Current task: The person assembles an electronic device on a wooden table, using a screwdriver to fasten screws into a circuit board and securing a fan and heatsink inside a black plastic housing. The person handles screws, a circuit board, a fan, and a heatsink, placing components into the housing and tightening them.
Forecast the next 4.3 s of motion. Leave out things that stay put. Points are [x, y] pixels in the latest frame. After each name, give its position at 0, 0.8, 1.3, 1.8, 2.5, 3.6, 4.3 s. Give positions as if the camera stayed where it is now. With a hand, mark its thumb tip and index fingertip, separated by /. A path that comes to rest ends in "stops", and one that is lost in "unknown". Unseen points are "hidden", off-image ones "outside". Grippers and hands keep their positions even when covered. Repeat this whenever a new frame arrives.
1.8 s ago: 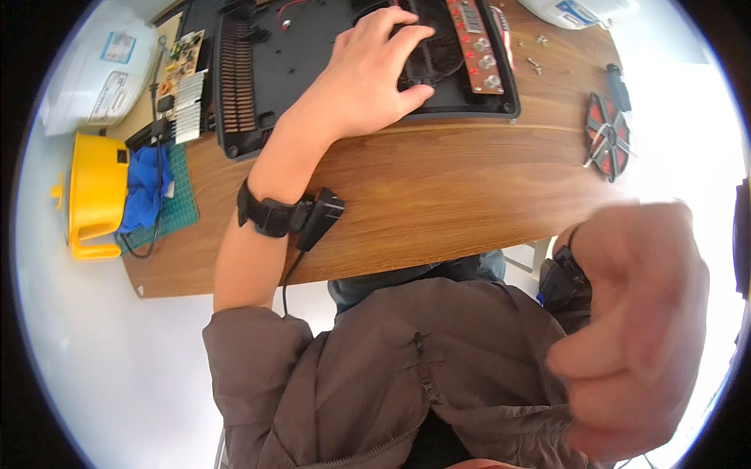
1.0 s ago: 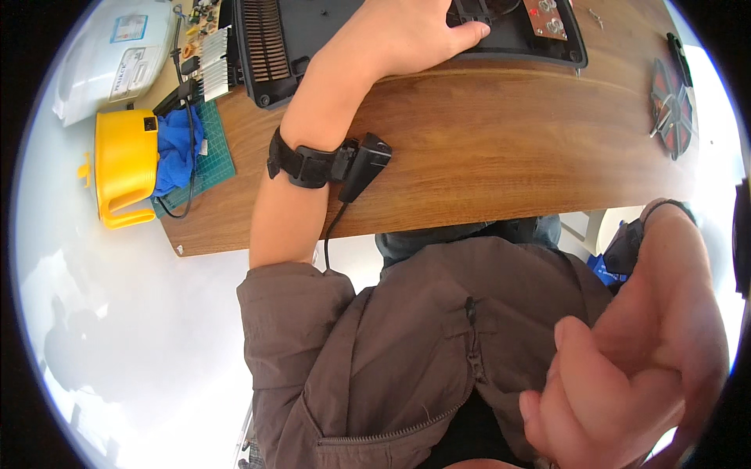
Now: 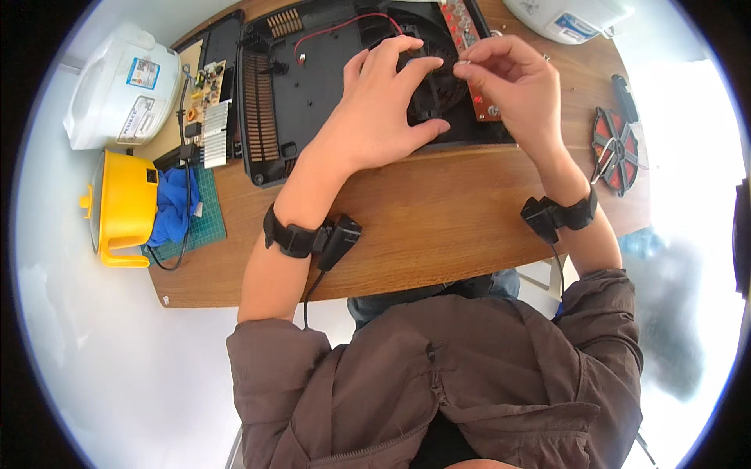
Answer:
stars-and-stripes screwdriver: hidden [500, 61] [581, 21] [565, 29] [541, 18] [467, 37] [469, 42]
small silver screw: [465, 62] [438, 82] [434, 73] [418, 60] [423, 72] [428, 112] [443, 114]
left hand: [434, 118]/[440, 63] [432, 86]/[432, 80] [427, 76]/[426, 70] [415, 65]/[415, 59] [422, 78]/[420, 71] [422, 112]/[421, 107] [423, 123]/[429, 107]
right hand: [461, 65]/[466, 56] [507, 57]/[511, 39] unknown

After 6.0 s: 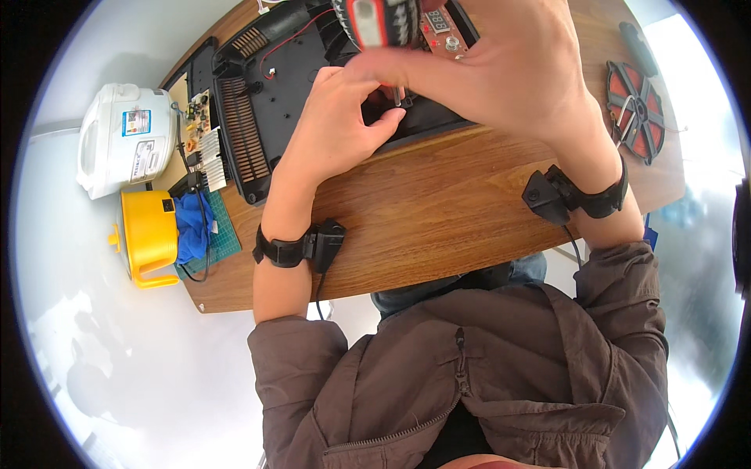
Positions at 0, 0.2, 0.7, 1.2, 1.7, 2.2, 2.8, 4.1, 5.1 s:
stars-and-stripes screwdriver: [385, 29] [390, 44] [394, 31] [404, 34] [406, 45] [397, 46] [413, 55] [382, 35] [377, 41]
left hand: [397, 113]/[394, 95] [400, 112]/[400, 93] [399, 114]/[397, 93] [398, 114]/[399, 88] [401, 114]/[396, 89] [398, 114]/[398, 93] [412, 116]/[415, 95] [413, 119]/[405, 87] [409, 107]/[394, 52]
right hand: [389, 14]/outside [368, 11]/outside [356, 52]/outside [385, 45]/outside [391, 55]/outside [425, 64]/outside [455, 78]/outside [413, 10]/outside [412, 28]/outside

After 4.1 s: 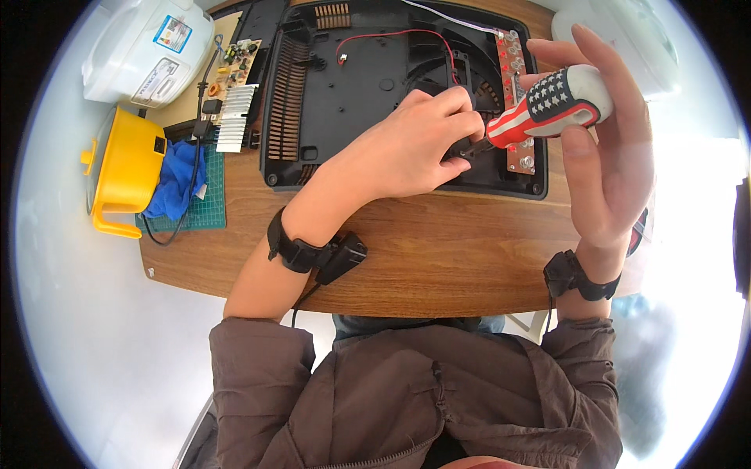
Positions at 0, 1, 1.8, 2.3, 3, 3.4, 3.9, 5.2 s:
stars-and-stripes screwdriver: [534, 113] [531, 116] [533, 117] [541, 110] [598, 92] [597, 90] [595, 87] [652, 189]
small silver screw: hidden hidden hidden hidden [565, 119] [551, 108] hidden [482, 118]
left hand: [460, 168]/[469, 137] [459, 155]/[474, 102] [451, 159]/[467, 103] [458, 159]/[470, 102] [443, 158]/[471, 103] [445, 158]/[472, 102] [452, 161]/[474, 102] [481, 127]/[476, 109]
right hand: [575, 117]/[575, 27] [565, 129]/[567, 39] [523, 129]/[556, 46] [500, 110]/[538, 55] [585, 88]/[589, 89] [557, 109]/[561, 105] [578, 83]/[580, 78] unknown

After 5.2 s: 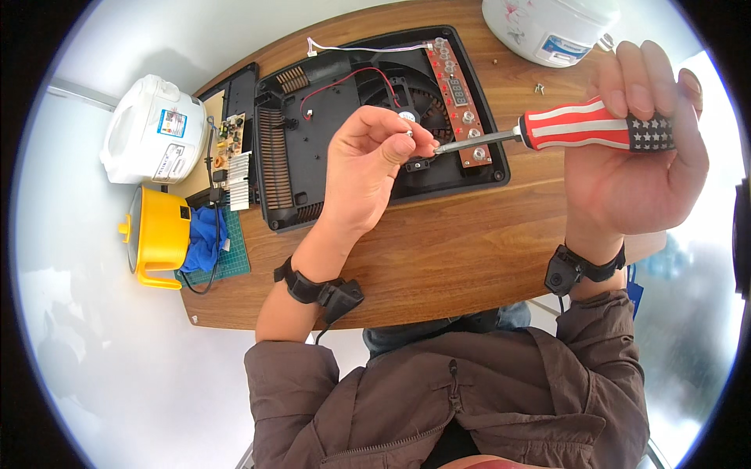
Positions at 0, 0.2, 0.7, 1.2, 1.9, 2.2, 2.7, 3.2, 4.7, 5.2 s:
stars-and-stripes screwdriver: [569, 127] [564, 127] [558, 127] [548, 123] [390, 27] [387, 33] [385, 38] [377, 40] [383, 40] [389, 41]
small silver screw: [410, 132] [416, 146] [427, 154] [427, 149] [391, 72] [392, 74] [394, 77] [396, 80] [377, 86] [379, 86]
left hand: [408, 140]/[400, 128] [415, 153]/[405, 141] [430, 165]/[410, 151] [432, 156]/[413, 150] [391, 72]/[395, 59] [394, 74]/[394, 69] [391, 77]/[392, 70] [375, 97]/[379, 81] [383, 87]/[384, 78] [382, 86]/[387, 79]
right hand: [680, 111]/[685, 87] [674, 111]/[679, 85] [668, 101]/[670, 78] [656, 103]/[665, 85] outside outside [348, 8]/outside [338, 19]/outside [380, 8]/outside [377, 20]/outside

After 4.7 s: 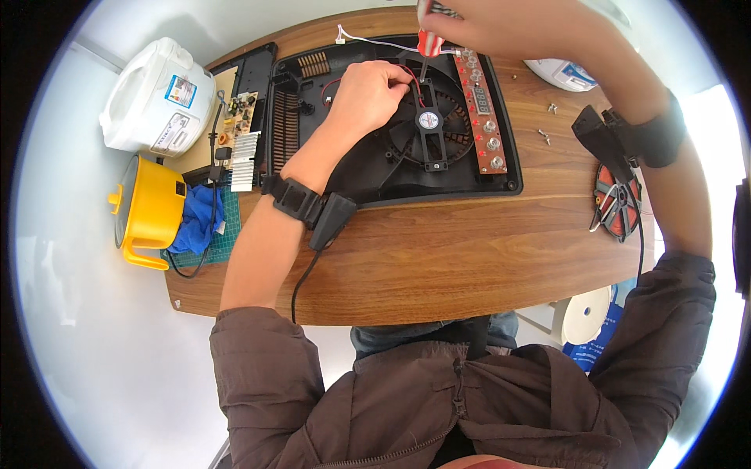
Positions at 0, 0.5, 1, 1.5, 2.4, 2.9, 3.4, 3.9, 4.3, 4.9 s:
right hand: [436, 7]/outside [427, 18]/outside [426, 24]/outside [427, 12]/outside [430, 15]/outside [418, 11]/outside [432, 5]/outside [420, 14]/outside outside outside

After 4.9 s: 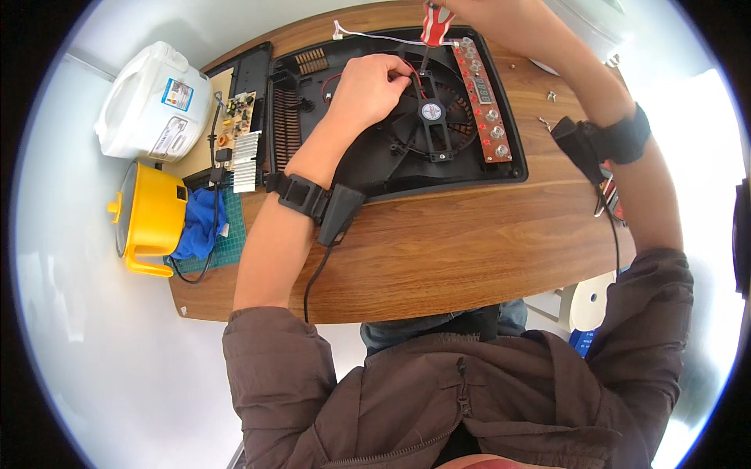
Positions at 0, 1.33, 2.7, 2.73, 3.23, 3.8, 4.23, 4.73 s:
stars-and-stripes screwdriver: [437, 23] [443, 22] [505, 201] [507, 200] [494, 209] stops
circuit board with heatsink and power cord: [241, 138] [241, 138] [241, 138] [241, 138] [237, 141] [217, 130] [202, 139] [268, 129]
left hand: [406, 80]/[407, 73] [400, 80]/[401, 71] [260, 78]/[265, 71] [253, 81]/[257, 73] [254, 154]/[228, 141] [238, 141]/[216, 141] [167, 156]/[191, 125] [291, 138]/[271, 132]
right hand: outside [421, 3]/outside [460, 235]/[444, 210] [462, 236]/[445, 210] [479, 232]/[454, 214] [483, 227]/[462, 204] stops

